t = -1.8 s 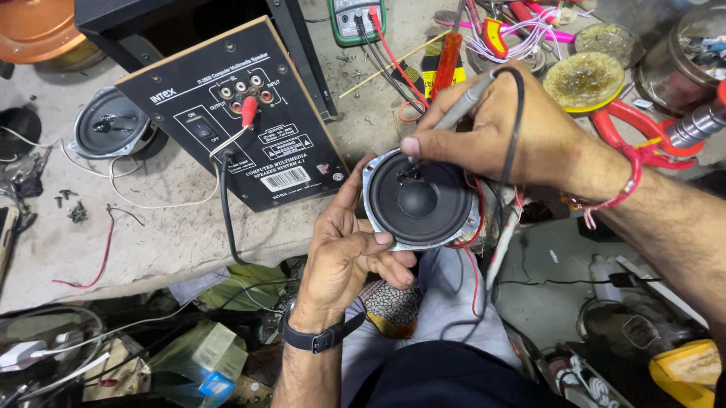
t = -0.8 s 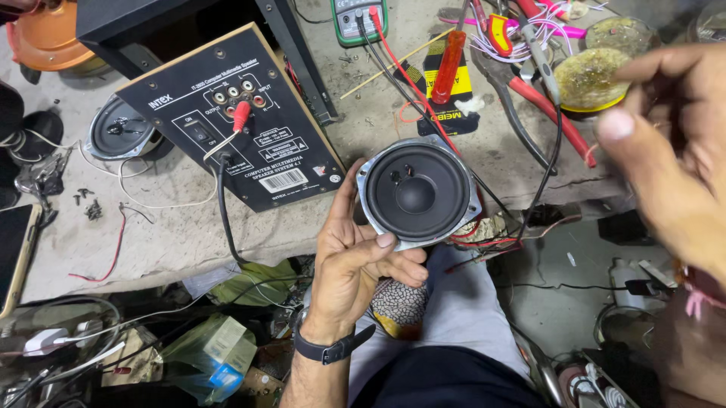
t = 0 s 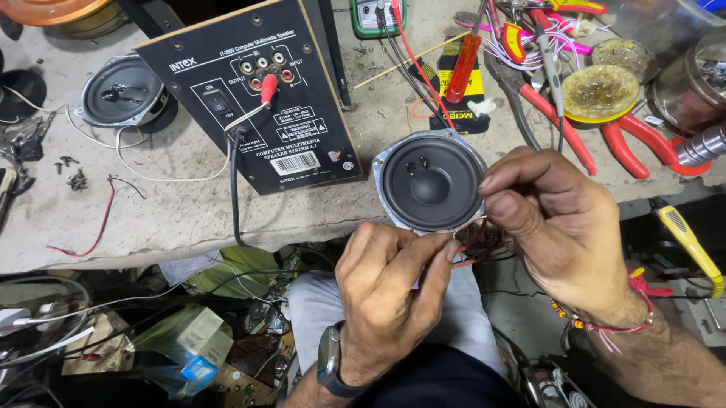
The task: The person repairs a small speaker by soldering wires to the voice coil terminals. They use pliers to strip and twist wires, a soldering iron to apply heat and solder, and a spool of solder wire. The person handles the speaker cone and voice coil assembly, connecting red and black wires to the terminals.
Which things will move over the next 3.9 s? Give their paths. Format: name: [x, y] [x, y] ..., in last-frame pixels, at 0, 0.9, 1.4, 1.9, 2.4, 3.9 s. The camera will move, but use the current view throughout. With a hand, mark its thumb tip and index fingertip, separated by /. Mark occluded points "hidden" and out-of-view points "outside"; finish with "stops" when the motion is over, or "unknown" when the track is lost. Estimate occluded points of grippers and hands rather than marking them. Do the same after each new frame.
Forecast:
short thin copper wire: [467, 223] [441, 238] [433, 167] [435, 167] [436, 167] [430, 170]
left hand: [454, 247]/[443, 231] [411, 258]/[412, 229] [423, 243]/[349, 148] [425, 244]/[346, 147] [425, 246]/[348, 148] [452, 248]/[357, 165]
right hand: [499, 201]/[492, 185] [441, 252]/[429, 240] [423, 171]/[424, 161] [424, 171]/[427, 162] [428, 171]/[432, 163] [422, 173]/[433, 167]

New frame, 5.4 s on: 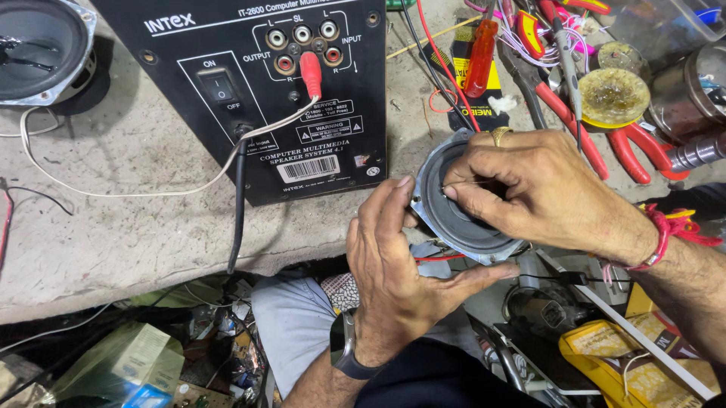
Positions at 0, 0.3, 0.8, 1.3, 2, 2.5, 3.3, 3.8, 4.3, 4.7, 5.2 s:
small round speaker with metal frame: [467, 198] [469, 199] [470, 200] [513, 193] [547, 221] [550, 227] [495, 196] [497, 201] [509, 210] [533, 220] [547, 221]
short thin copper wire: hidden [455, 187] [456, 189] [524, 175] hidden hidden [559, 247] [556, 252] [570, 255] hidden hidden
red-handled needle-nose pliers: [626, 138] [626, 138] [626, 138] [626, 138] [626, 138] [626, 138] [616, 151] [665, 211] [610, 252] [586, 244] [586, 246]
left hand: [509, 275]/[401, 185] [506, 275]/[399, 184] [510, 276]/[400, 185] [554, 255]/[492, 184] [547, 269]/[503, 156] [474, 256]/[581, 186] [435, 221]/[512, 152] [446, 205]/[510, 160] [461, 212]/[521, 167] [489, 235]/[543, 166] [497, 252]/[557, 169]
right hand: [454, 194]/[460, 185] [471, 195]/[472, 180] [469, 200]/[474, 184] [526, 240]/[543, 185] [621, 265]/[614, 221] [593, 224]/[638, 173] [618, 175]/[660, 179] [661, 263]/[646, 233] [670, 320]/[647, 220] [654, 317]/[643, 216] [649, 311]/[658, 236]

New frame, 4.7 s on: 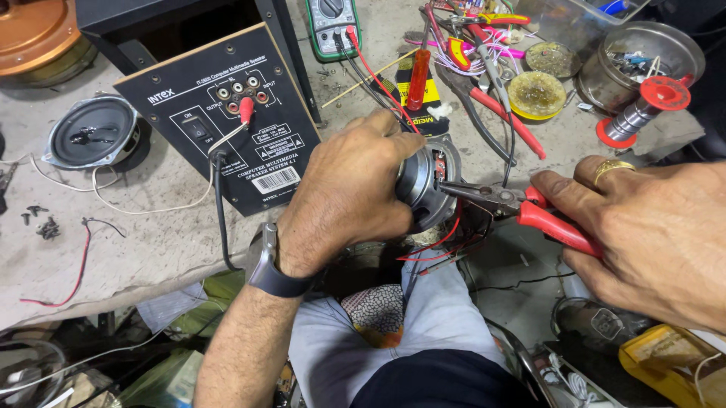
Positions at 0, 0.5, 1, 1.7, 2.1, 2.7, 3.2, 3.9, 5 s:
left hand: [398, 201]/[421, 143] [405, 213]/[428, 143] [407, 215]/[427, 139] [413, 223]/[423, 139] [413, 223]/[424, 142] [415, 225]/[424, 140] [416, 224]/[423, 138] [417, 224]/[422, 140] [425, 225]/[432, 140]
right hand: [575, 255]/[546, 171] [559, 247]/[557, 184] [560, 237]/[555, 181] [544, 243]/[555, 193] [545, 245]/[560, 200] [548, 242]/[558, 194] [547, 240]/[556, 192] [543, 243]/[555, 199] [552, 259]/[568, 220]

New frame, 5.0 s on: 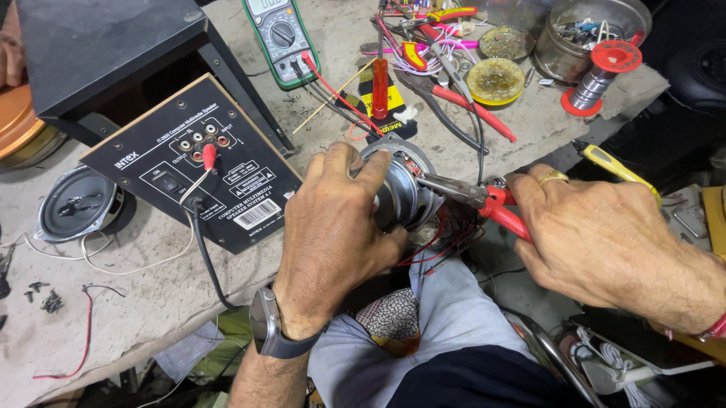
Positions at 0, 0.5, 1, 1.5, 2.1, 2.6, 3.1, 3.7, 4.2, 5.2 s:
small round speaker with metal frame: [400, 185] [397, 191] [375, 156] [360, 171] stops
short thin copper wire: hidden [460, 204] [446, 208] [416, 202] [380, 196] [382, 194] [424, 197] stops
red-handled needle-nose pliers: [488, 201] [520, 183] [475, 128] [452, 124] stops
red spool of solder wire: [596, 83] [596, 83] [596, 83] [596, 83] [596, 83] [596, 83] [596, 83] [604, 94] [454, 195] [448, 182]
yellow tin of flux: [496, 82] [496, 82] [496, 82] [496, 82] [496, 82] [496, 82] [496, 82] [496, 82] [496, 82] [507, 150]
left hand: [394, 232]/[384, 149] [368, 239]/[388, 154] [383, 186]/[383, 179] [326, 240]/[324, 197] [340, 234]/[334, 223] [342, 235]/[335, 222] [354, 231]/[345, 221] [466, 242]/[455, 232] [478, 214]/[458, 171] [468, 174]/[446, 150]
right hand: [528, 242]/[536, 201] [540, 221]/[584, 202] [469, 151]/[516, 128] [433, 164]/[444, 154] [377, 205]/[381, 194] [382, 201]/[378, 194] [515, 233]/[539, 232] [588, 88]/[628, 57] [545, 142]/[562, 77] [505, 187]/[508, 112]

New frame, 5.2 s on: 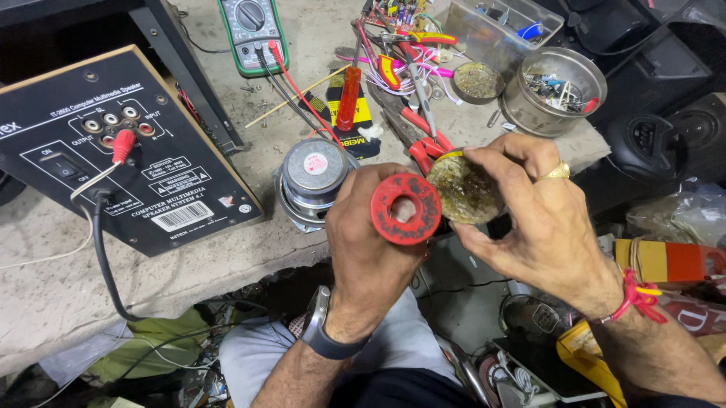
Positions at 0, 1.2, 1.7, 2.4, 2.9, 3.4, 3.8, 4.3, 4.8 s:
red spool of solder wire: [405, 213] [256, 274] [263, 268] [265, 263] [264, 261] [269, 257] [265, 255] [241, 278] [253, 272]
yellow tin of flux: [467, 187] [496, 130] stops
yellow soldering iron: hidden [574, 200] [514, 211] [457, 197] [455, 193] [453, 194] [452, 194] [460, 191] [460, 195]
left hand: [426, 208]/[408, 181] [304, 247]/[285, 250] [307, 244]/[282, 244] [309, 247]/[281, 238] [307, 248]/[284, 237] [309, 242]/[288, 232] [306, 240]/[284, 232] [299, 244]/[276, 247] [305, 242]/[282, 248]
right hand: [461, 225]/[475, 152] [585, 195]/[580, 199] [518, 223]/[506, 210] [459, 208]/[451, 198] [456, 205]/[450, 192] [452, 203]/[447, 192] [452, 204]/[447, 192] [463, 201]/[451, 188] [460, 204]/[454, 193]

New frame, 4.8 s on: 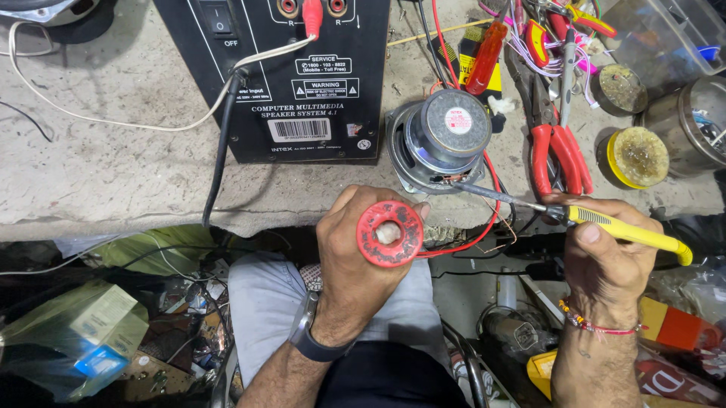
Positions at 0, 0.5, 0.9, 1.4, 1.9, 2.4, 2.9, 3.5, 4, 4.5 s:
red spool of solder wire: [389, 235] [388, 235] [388, 237] [390, 238] [385, 237] [385, 240] [381, 242] [321, 254] [370, 317] [475, 353]
yellow soldering iron: [596, 220] [595, 221] [592, 226] [581, 260] [588, 262] [579, 255] [583, 256] [692, 321] [690, 298] [644, 266]
left hand: [428, 215]/[404, 212] [429, 216]/[408, 213] [432, 218]/[409, 215] [433, 218]/[410, 215] [431, 220]/[410, 215] [433, 219]/[410, 217] [435, 219]/[412, 217] [418, 227]/[396, 228] [460, 314]/[441, 285] [526, 346]/[541, 281]
right hand: [589, 230]/[576, 214] [590, 229]/[575, 212] [581, 239]/[570, 221] [559, 264]/[563, 236] [572, 270]/[566, 245] [566, 265]/[558, 242] [568, 264]/[561, 243] [725, 339]/[681, 310] [702, 290]/[687, 289] outside/[613, 336]

